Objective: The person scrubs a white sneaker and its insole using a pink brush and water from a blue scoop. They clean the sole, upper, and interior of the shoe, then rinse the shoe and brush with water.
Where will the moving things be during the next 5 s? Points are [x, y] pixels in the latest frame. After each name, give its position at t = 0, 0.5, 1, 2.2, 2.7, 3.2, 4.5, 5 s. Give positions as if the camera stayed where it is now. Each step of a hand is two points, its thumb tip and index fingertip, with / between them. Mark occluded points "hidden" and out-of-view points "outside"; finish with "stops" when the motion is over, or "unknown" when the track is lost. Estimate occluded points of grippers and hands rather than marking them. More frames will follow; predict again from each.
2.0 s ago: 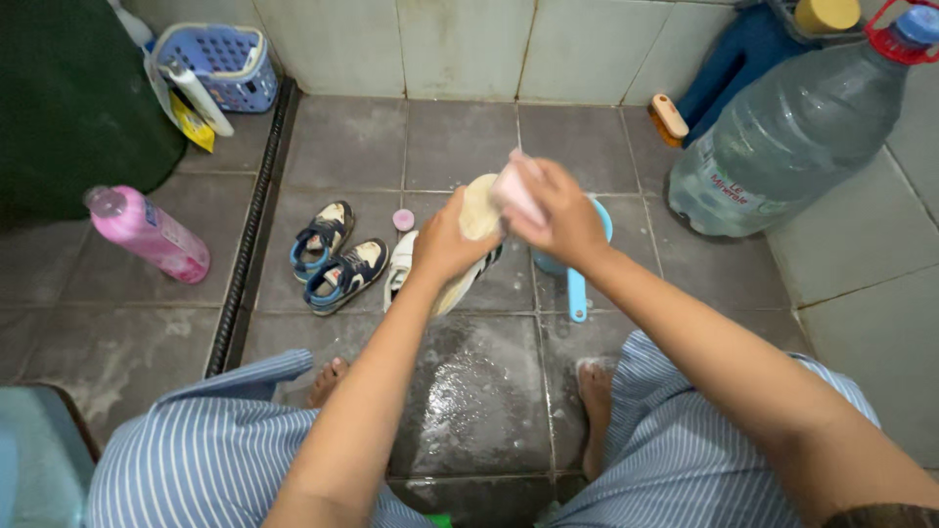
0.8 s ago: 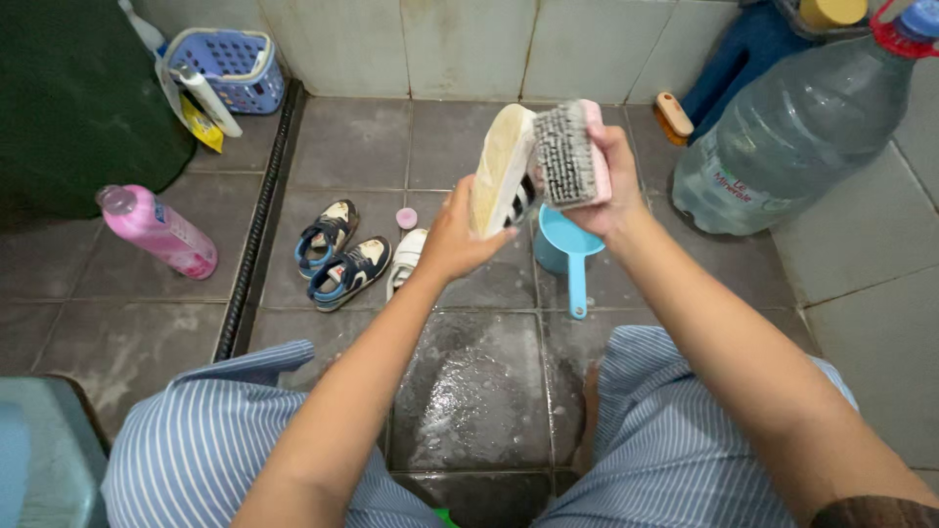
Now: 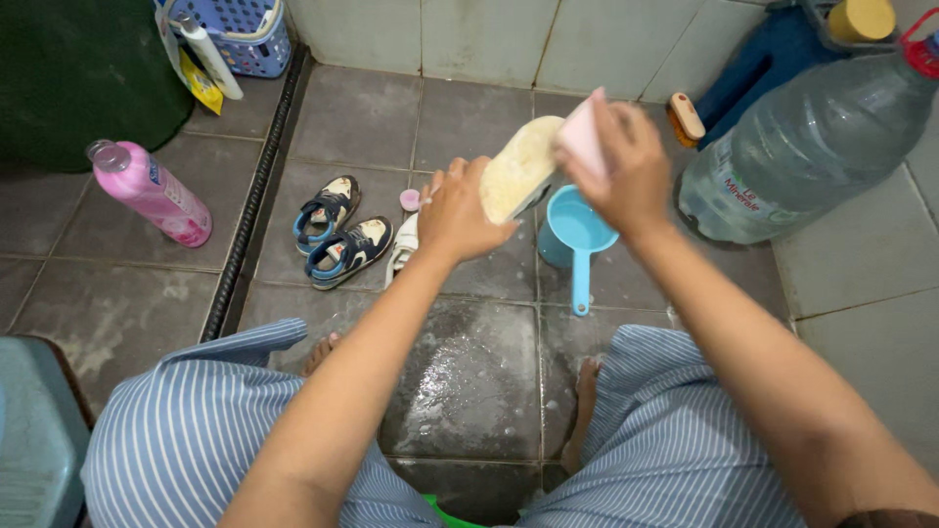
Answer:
pink scrub brush: [584, 139] [552, 164] [522, 188] [551, 163] [521, 189] [529, 182] [535, 182] [529, 173]
left hand: [511, 226]/[487, 165] [502, 225]/[487, 167] [502, 218]/[494, 164] [498, 221]/[490, 160] [499, 212]/[490, 161] [506, 206]/[487, 152] [500, 217]/[494, 156] [493, 220]/[494, 159]
right hand: [559, 154]/[598, 89] [538, 178]/[560, 120] [510, 209]/[525, 152] [533, 182]/[554, 125] [515, 208]/[524, 156] [512, 210]/[525, 155] [521, 205]/[531, 155] [517, 199]/[530, 145]

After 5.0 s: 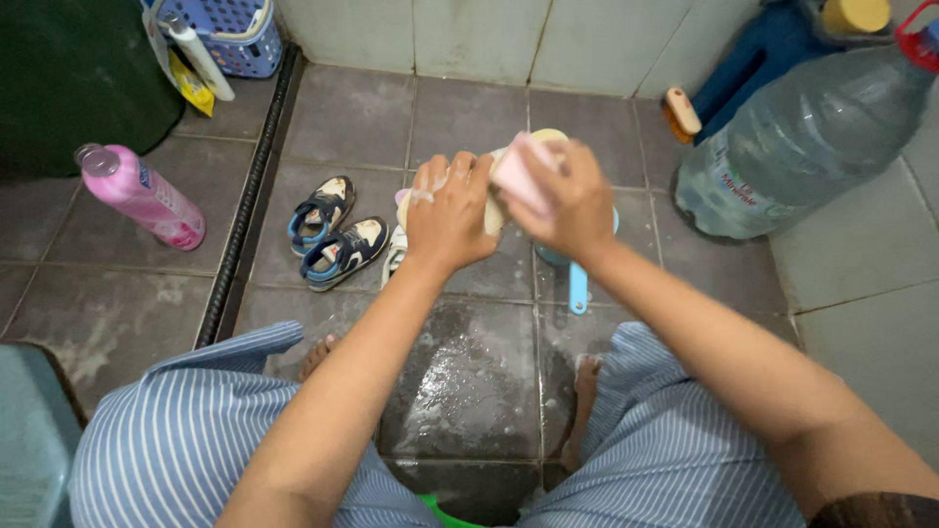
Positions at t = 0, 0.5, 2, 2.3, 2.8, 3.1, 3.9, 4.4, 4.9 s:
white sneaker with black stripes: [491, 191] [495, 193] [496, 222] [470, 187] [431, 182] [441, 198] [444, 191] stops
pink scrub brush: [524, 173] [537, 159] [547, 179] [552, 159] [455, 176] [534, 169] [520, 172] [529, 169] [549, 163]
left hand: [487, 221]/[488, 159] [491, 227]/[485, 161] [492, 198]/[482, 184] [461, 168]/[444, 167] [401, 185]/[421, 183] [403, 199]/[405, 192] [403, 187]/[395, 174] [396, 187]/[402, 175] [407, 183]/[398, 168]
right hand: [511, 200]/[524, 144] [519, 182]/[536, 130] [554, 146]/[524, 155] [549, 136]/[562, 112] [440, 202]/[459, 128] [505, 178]/[543, 131] [495, 187]/[523, 150] [506, 181]/[539, 130] [529, 164]/[564, 118]

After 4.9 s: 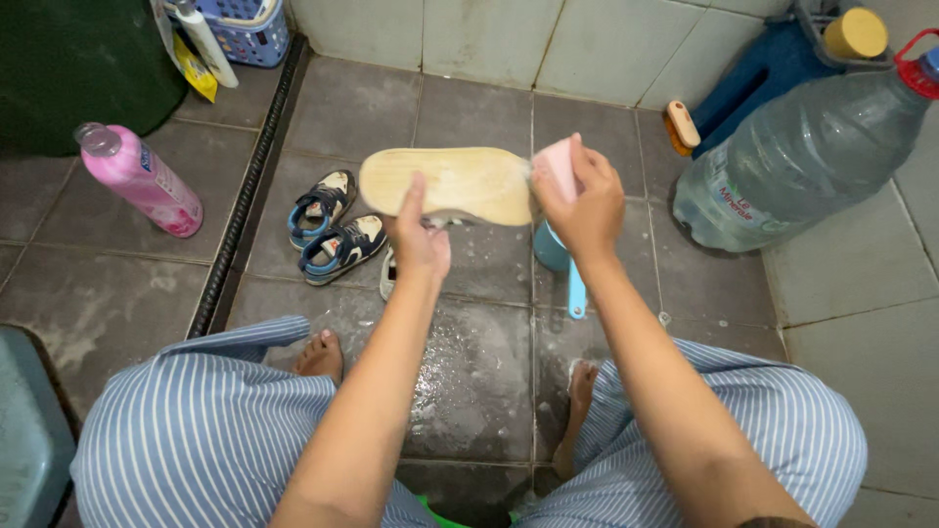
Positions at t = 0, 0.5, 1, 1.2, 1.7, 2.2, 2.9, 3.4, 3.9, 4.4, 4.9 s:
white sneaker with black stripes: [449, 186] [466, 193] [448, 186] [445, 182] [447, 183] [454, 192] [470, 201] [477, 204] [484, 217] [471, 219] [466, 268]
pink scrub brush: [555, 172] [538, 175] [542, 177] [466, 216] [488, 210] [511, 191] [548, 209] [540, 215] [539, 200] [526, 259] [516, 280]
left hand: [417, 182]/[409, 167] [434, 185]/[433, 169] [398, 178]/[412, 166] [384, 181]/[422, 168] [385, 186]/[409, 173] [420, 185]/[416, 168] [490, 229]/[478, 192] [501, 247]/[487, 204] [504, 261]/[492, 215] [491, 249]/[464, 201] [470, 257]/[464, 255]
right hand: [536, 171]/[571, 130] [517, 172]/[555, 127] [519, 177]/[560, 133] [454, 244]/[465, 187] [469, 235]/[488, 183] [485, 213]/[519, 168] [536, 189]/[557, 165] [525, 199]/[543, 178] [522, 200]/[538, 172] [515, 252]/[541, 240] [505, 297]/[533, 269]

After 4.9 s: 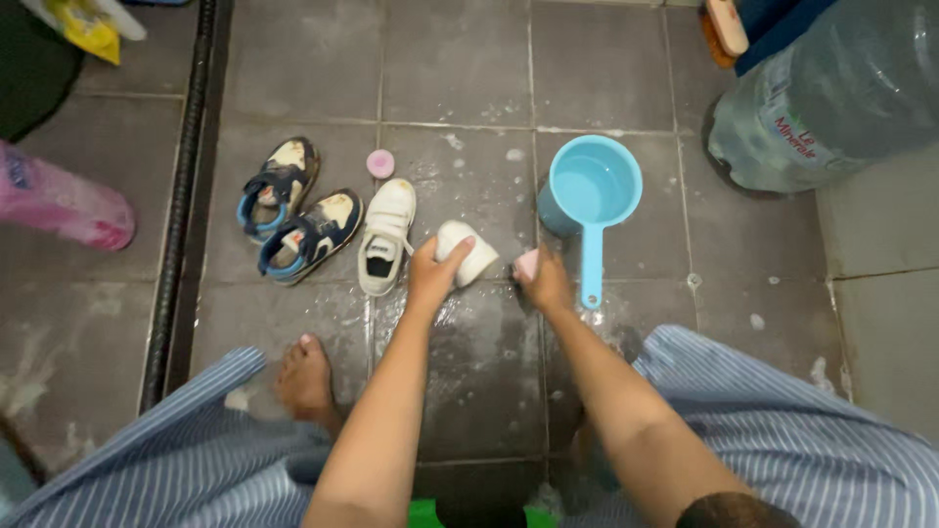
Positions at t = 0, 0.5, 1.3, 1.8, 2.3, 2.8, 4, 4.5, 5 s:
white sneaker with black stripes: [468, 252] [461, 235] [494, 218] [487, 218] [499, 231] [510, 256] [471, 272] [480, 271] [478, 278]
pink scrub brush: [525, 265] [531, 234] stops
blue water scoop: [591, 189] [591, 189] [585, 192] [560, 191] [569, 192] [576, 193] [539, 247] [552, 234] [543, 220]
left hand: [471, 241]/[465, 237] [457, 215]/[433, 207] [521, 234]/[505, 205] [512, 238]/[523, 211] [520, 254]/[503, 207] [531, 282]/[505, 225] [473, 293]/[468, 287] [457, 252]/[458, 255] [456, 275]/[465, 271]
right hand: [515, 272]/[545, 240] [595, 218]/[608, 221] [577, 266]/[588, 271] [565, 271]/[577, 279] [575, 271]/[594, 279] [584, 273]/[600, 280] [558, 312]/[569, 302] [567, 304]/[580, 305] [559, 295]/[573, 301]

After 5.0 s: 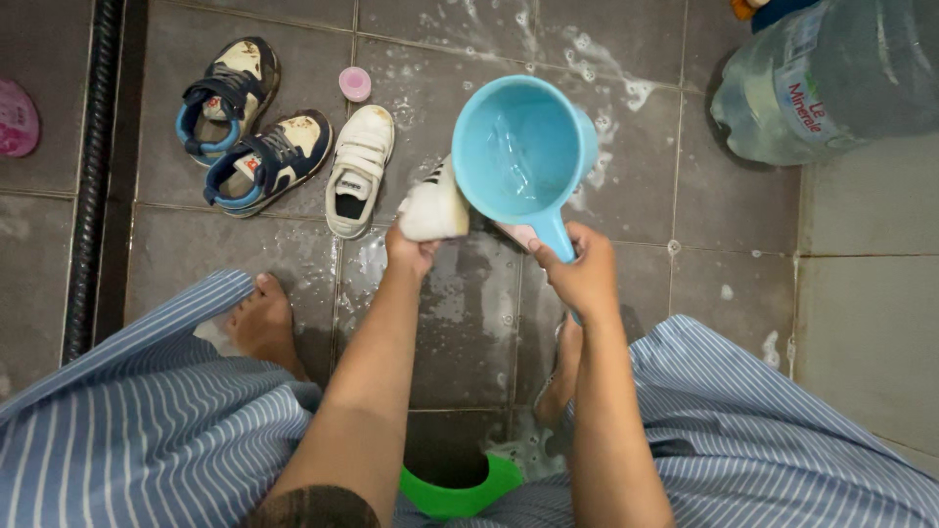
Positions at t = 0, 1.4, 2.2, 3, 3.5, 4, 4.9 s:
white sneaker with black stripes: [436, 205] [457, 164] [459, 161] [482, 192] [519, 128] [500, 172] [461, 135]
pink scrub brush: [518, 235] [518, 235] [518, 235] [518, 235] hidden hidden [577, 194]
blue water scoop: [522, 153] [532, 145] [552, 123] [624, 135] stops
left hand: [411, 200]/[421, 196] [465, 194]/[459, 185] [447, 183]/[437, 188] [449, 197]/[466, 170] [456, 158]/[414, 120] [463, 155]/[467, 164] [431, 151]/[427, 139]
right hand: [533, 243]/[547, 250] [538, 239]/[556, 239] [547, 218]/[557, 230] [554, 166]/[568, 155] [493, 196]/[489, 153] [475, 221]/[476, 176] [529, 181]/[538, 144]

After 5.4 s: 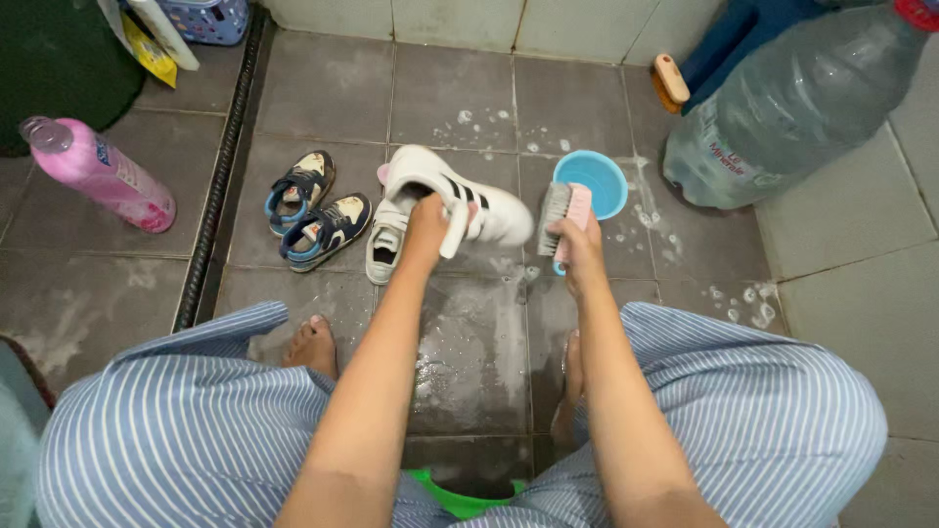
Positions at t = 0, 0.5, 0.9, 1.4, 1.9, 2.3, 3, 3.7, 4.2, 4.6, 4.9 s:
white sneaker with black stripes: [462, 199] [495, 188] [504, 203] [452, 197] [429, 164] [438, 161] [434, 159] [438, 179] [446, 187] [447, 191] [452, 193]
pink scrub brush: [565, 220] [529, 228] [526, 279] [522, 265] [487, 281] [506, 255] [542, 240] [543, 233] [532, 225] [521, 222] [535, 213]
left hand: [474, 212]/[464, 210] [474, 217]/[481, 208] [467, 217]/[474, 219] [398, 213]/[394, 199] [408, 178]/[434, 156] [415, 177]/[435, 154] [407, 176]/[432, 155] [406, 175]/[449, 162] [414, 176]/[460, 170] [416, 179]/[467, 176] [424, 179]/[471, 180]
right hand: [555, 225]/[561, 196] [525, 249]/[517, 198] [554, 284]/[534, 250] [528, 278]/[523, 226] [496, 297]/[476, 231] [496, 248]/[509, 213] [529, 234]/[547, 194] [527, 233]/[543, 196] [517, 226]/[539, 181] [509, 231]/[524, 189] [522, 213]/[543, 164]

